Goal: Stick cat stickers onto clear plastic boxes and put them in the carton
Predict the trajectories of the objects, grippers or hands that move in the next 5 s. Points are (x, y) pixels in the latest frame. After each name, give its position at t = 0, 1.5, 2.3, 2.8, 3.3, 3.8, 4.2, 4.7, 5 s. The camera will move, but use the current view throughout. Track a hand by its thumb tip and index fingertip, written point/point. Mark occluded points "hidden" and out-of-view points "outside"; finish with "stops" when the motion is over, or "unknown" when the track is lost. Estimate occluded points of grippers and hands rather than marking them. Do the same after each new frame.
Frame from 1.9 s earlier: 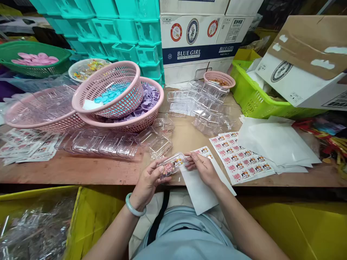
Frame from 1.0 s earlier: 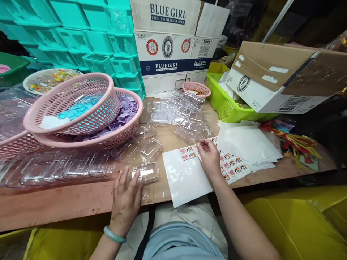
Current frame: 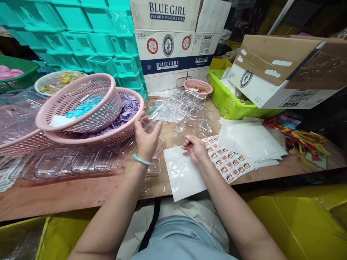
white sticker backing sheet: (185, 172) (183, 192) (181, 190) (184, 194) stops
clear plastic box: (183, 137) (180, 143) (180, 143) (180, 143) (181, 141) (182, 145) (183, 152) (185, 168) (186, 170)
clear plastic box: (156, 116) (178, 133) stops
cat sticker: hidden hidden (227, 153) (180, 160) (205, 150) (192, 141) (193, 139) (194, 152) (193, 161)
left hand: (164, 123)/(148, 113) (179, 169)/(187, 168) (171, 172)/(163, 155) (177, 163)/(181, 164) (176, 146)/(175, 139) (179, 151)/(178, 139) (177, 151)/(178, 143) (179, 168)/(179, 158) (173, 168)/(179, 163)
right hand: (185, 134)/(186, 138) (188, 180)/(188, 164) (234, 153)/(228, 149) (184, 176)/(198, 150) (207, 143)/(208, 144) (193, 139)/(195, 138) (194, 138)/(196, 138) (195, 151)/(198, 150) (194, 158)/(196, 158)

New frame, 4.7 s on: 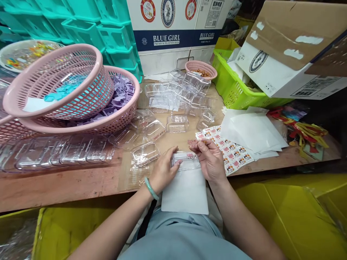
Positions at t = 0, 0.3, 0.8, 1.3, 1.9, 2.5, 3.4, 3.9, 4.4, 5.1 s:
white sticker backing sheet: (184, 185) (184, 185) (184, 185) (184, 185) (184, 185) (184, 185) (184, 185) (184, 185) (184, 185) (187, 177)
clear plastic box: (185, 160) (187, 162) (186, 164) (186, 165) (186, 165) (186, 167) (186, 166) (187, 166) (123, 172) (133, 162)
cat sticker: (196, 144) (194, 154) (190, 162) (186, 167) (186, 167) (186, 169) (186, 167) (187, 167) hidden hidden
left hand: (180, 161)/(180, 149) (173, 160)/(179, 155) (173, 166)/(180, 154) (172, 168)/(180, 157) (173, 168)/(181, 157) (176, 174)/(180, 157) (181, 168)/(181, 159) (180, 169)/(181, 159) (120, 181)/(104, 172) (183, 167)/(180, 149)
right hand: (199, 143)/(201, 142) (198, 151)/(199, 151) (193, 161)/(193, 161) (189, 167)/(189, 166) (188, 167)/(189, 166) (189, 168)/(189, 167) (190, 167)/(189, 165) (195, 162)/(191, 156) (149, 164)/(139, 155) (201, 199)/(187, 187)

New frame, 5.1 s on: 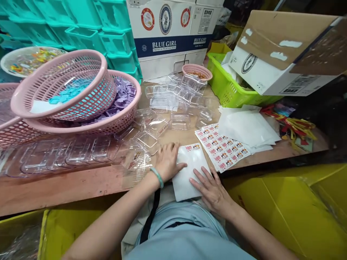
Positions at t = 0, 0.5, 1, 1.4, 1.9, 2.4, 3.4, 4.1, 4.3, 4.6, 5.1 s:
white sticker backing sheet: (190, 172) (190, 182) (189, 170) (188, 170) (193, 169) (189, 169) stops
clear plastic box: (180, 121) (180, 121) (180, 121) (180, 121) (180, 121) (180, 121) (177, 124) (185, 150) (185, 152) (186, 153) (189, 155)
cat sticker: (192, 147) hidden hidden hidden hidden (193, 143) (216, 131) (209, 131) (210, 130) (204, 135) (195, 152)
left hand: (186, 162)/(182, 146) (184, 159)/(185, 148) (194, 152)/(183, 154) (196, 150)/(186, 152) (196, 146)/(194, 142) (189, 139)/(190, 138) (176, 128)/(183, 124) (184, 152)/(180, 142) (182, 154)/(181, 145) (183, 161)/(180, 145) (183, 165)/(183, 148)
right hand: (204, 192)/(190, 181) (194, 163)/(192, 152) (193, 155)/(195, 145) (201, 149)/(196, 144) (207, 141)/(207, 132) (202, 136)/(200, 139) (214, 132)/(215, 131) (191, 148)/(209, 130) (190, 150)/(211, 129) (200, 144)/(204, 135) (195, 151)/(196, 155)

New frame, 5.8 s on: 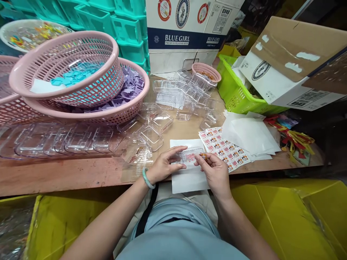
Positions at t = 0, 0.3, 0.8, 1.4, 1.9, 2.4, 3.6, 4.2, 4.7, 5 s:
clear plastic box: (191, 157) (191, 157) (191, 156) (192, 156) (192, 156) (193, 155) (184, 170) (167, 140) hidden hidden
cat sticker: (196, 156) (196, 156) (195, 156) (195, 157) (196, 157) (192, 156) (183, 177) (169, 144) hidden hidden
bunch of clear plastic boxes: (151, 128) (151, 128) (151, 128) (151, 128) (151, 128) (151, 128) (151, 128) (150, 133) (152, 138) (76, 179)
left hand: (186, 168)/(187, 148) (186, 167)/(187, 148) (186, 167)/(188, 148) (187, 167)/(188, 148) (188, 165)/(188, 150) (189, 157)/(186, 150) (179, 180)/(180, 168) (136, 157)/(130, 138) (145, 149)/(134, 139) outside
right hand: (196, 156)/(196, 159) (196, 155)/(196, 158) (197, 155)/(196, 159) (196, 156)/(196, 161) (194, 155)/(195, 162) (196, 156)/(195, 157) (190, 175)/(183, 152) (165, 146)/(178, 131) (153, 144)/(170, 126) (30, 221)/(53, 157)

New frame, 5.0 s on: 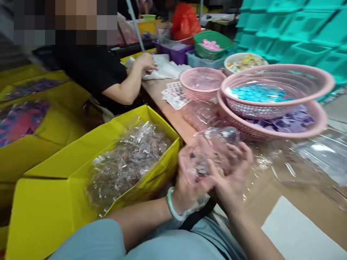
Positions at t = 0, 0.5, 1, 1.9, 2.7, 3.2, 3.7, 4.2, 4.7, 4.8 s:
white sticker backing sheet: (304, 235) (304, 235) (304, 235) (304, 235) (304, 235) (304, 235) outside (288, 249) hidden hidden
bunch of clear plastic boxes: (213, 153) (118, 172) hidden hidden hidden hidden hidden hidden hidden hidden
clear plastic box: hidden hidden (307, 178) (301, 190) (75, 204) hidden hidden hidden hidden hidden
clear plastic box: hidden hidden hidden (301, 158) (108, 184) hidden hidden hidden hidden hidden
left hand: (218, 178)/(196, 147) (116, 170)/(118, 169) (186, 173)/(180, 152) (282, 196)/(277, 173) (89, 206)/(89, 189) unknown
right hand: (211, 160)/(242, 142) (127, 181)/(126, 157) (186, 176)/(186, 164) (305, 170)/(312, 152) (108, 196)/(111, 181) (118, 199)/(124, 194) outside outside unknown

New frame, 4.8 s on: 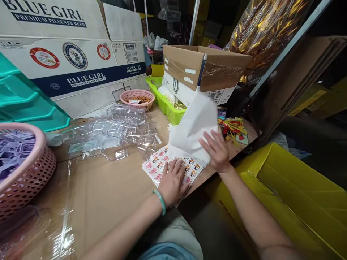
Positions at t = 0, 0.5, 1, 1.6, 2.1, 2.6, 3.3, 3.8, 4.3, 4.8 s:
white sticker backing sheet: (195, 130) (196, 137) (200, 141) stops
sheet of cat stickers: (172, 169) (172, 169) (173, 172) (171, 176) (173, 186) (111, 219) (114, 214) (106, 233) (111, 217) (107, 209)
sheet of cat stickers: hidden hidden hidden hidden (156, 160) (167, 180) (82, 238) stops
clear plastic box: (148, 148) (148, 148) (148, 148) (148, 148) (148, 148) (148, 148) (139, 152) (92, 183) (24, 215) (24, 215)
left hand: (189, 184)/(188, 168) (194, 182)/(195, 167) (160, 172)/(155, 160) (159, 175)/(160, 161) (157, 190)/(151, 171) (87, 222)/(71, 202) (81, 220)/(71, 201) (99, 193)/(94, 172) (61, 234)/(67, 226) (88, 246)/(94, 250)
right hand: (209, 149)/(199, 142) (193, 137)/(192, 132) (190, 159)/(192, 160) (177, 170)/(183, 166) (173, 179)/(174, 171) (177, 207)/(163, 192) (137, 163)/(146, 150) (109, 173)/(118, 172) (111, 259)/(100, 244) (124, 230)/(105, 232)

